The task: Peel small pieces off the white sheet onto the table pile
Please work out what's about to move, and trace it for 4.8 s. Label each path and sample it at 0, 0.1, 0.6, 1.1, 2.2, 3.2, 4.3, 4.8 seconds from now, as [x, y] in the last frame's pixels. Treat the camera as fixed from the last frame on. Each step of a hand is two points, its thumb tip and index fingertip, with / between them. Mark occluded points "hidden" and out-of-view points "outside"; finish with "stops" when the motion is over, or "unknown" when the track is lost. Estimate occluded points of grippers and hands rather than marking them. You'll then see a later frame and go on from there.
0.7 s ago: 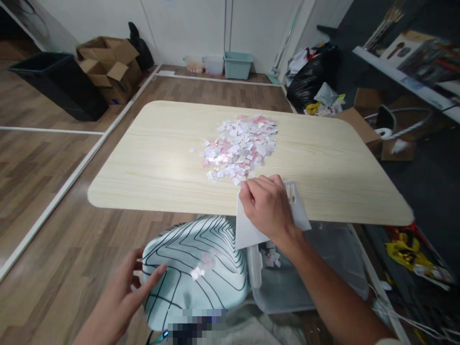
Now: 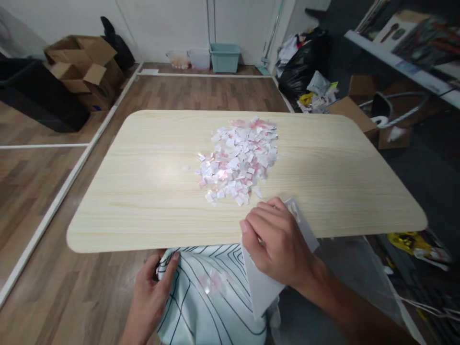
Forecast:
white sheet: [275, 253] [279, 258] [296, 264] [290, 259] [285, 213] [335, 192] [329, 187] [332, 190]
mint cushion with black line pattern: [208, 292] [207, 291] [202, 294] [204, 274] [195, 286] [194, 278] [194, 293] [204, 262]
left hand: [178, 251]/[177, 255] [177, 251]/[175, 252] [168, 261]/[157, 279] [176, 247]/[162, 261] outside/[280, 314] [252, 293]/[256, 273] [245, 311]/[265, 275] [211, 276]/[205, 244]
right hand: [243, 218]/[254, 246] [246, 223]/[256, 250] [255, 225]/[266, 252] [255, 211]/[269, 238] [262, 179]/[259, 188] [321, 160]/[311, 168] [312, 161]/[307, 168] [313, 162]/[306, 172]

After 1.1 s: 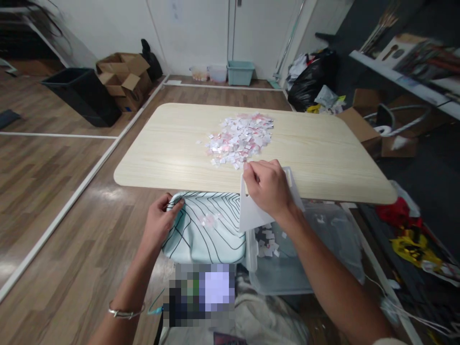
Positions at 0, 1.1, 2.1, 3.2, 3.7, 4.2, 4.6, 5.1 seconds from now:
white sheet: [268, 197] [274, 183] [320, 174] stops
left hand: [185, 200]/[173, 209] [244, 294]/[260, 252] [242, 247]/[247, 234] [233, 249]/[252, 224] [209, 226]/[207, 208] [218, 221]/[210, 208] [220, 222]/[211, 207] [216, 220]/[204, 210]
right hand: [246, 164]/[254, 182] [256, 152]/[254, 164] [308, 145]/[301, 155] [302, 148]/[300, 157] stops

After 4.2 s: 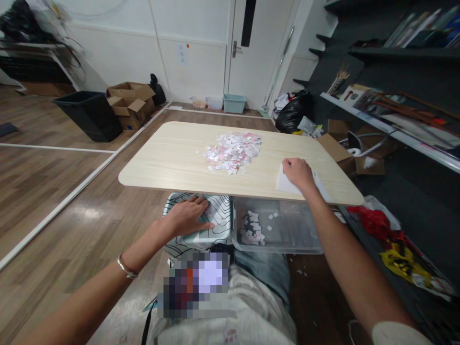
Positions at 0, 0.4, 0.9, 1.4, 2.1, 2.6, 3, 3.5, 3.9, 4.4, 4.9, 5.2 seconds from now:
mint cushion with black line pattern: [198, 220] [198, 221] [198, 221] [195, 218] [194, 222] [192, 225] [193, 225] [195, 223] [197, 219] [194, 225] [194, 228] [192, 230]
left hand: [212, 223]/[205, 212] [214, 225]/[205, 212] [211, 223]/[199, 214] [225, 257]/[236, 229] [233, 249]/[231, 243] [232, 255]/[232, 252] [231, 255]/[234, 251] [228, 245]/[231, 245] [229, 239]/[230, 238] [227, 243]/[230, 242] stops

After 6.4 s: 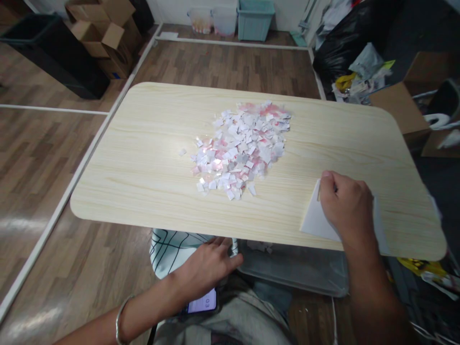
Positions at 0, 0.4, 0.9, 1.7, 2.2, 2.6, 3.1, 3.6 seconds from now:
white sheet: [341, 216] [341, 215] [341, 213] [341, 205] stops
left hand: [228, 262]/[236, 258] [221, 263]/[250, 253] [211, 270]/[217, 249] [156, 301]/[157, 309] [145, 307]/[159, 291] [152, 317]/[162, 291] [149, 305]/[149, 310] [170, 327]/[179, 280]
right hand: [323, 176]/[327, 194] [323, 175]/[325, 194] [323, 172]/[319, 190] [323, 168]/[313, 181] stops

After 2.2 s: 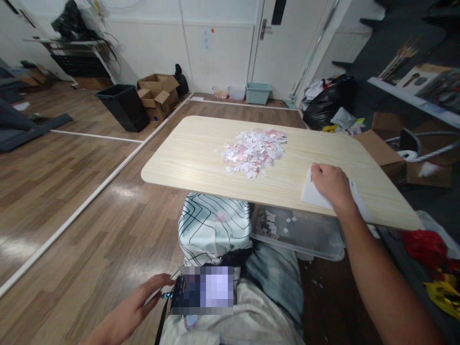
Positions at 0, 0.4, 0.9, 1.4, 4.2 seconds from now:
white sheet: [332, 192] [333, 194] [332, 192] [333, 193] [295, 142]
smartphone with cable: [202, 290] [202, 290] [202, 290] [202, 290] [189, 180]
left hand: [158, 292]/[170, 284] [166, 300]/[174, 283] [169, 279]/[163, 294] [181, 315]/[193, 271] [168, 152]/[164, 168]
right hand: [313, 165]/[309, 178] [313, 166]/[309, 178] [313, 165]/[309, 177] [314, 165]/[310, 177] [289, 125]/[298, 133]

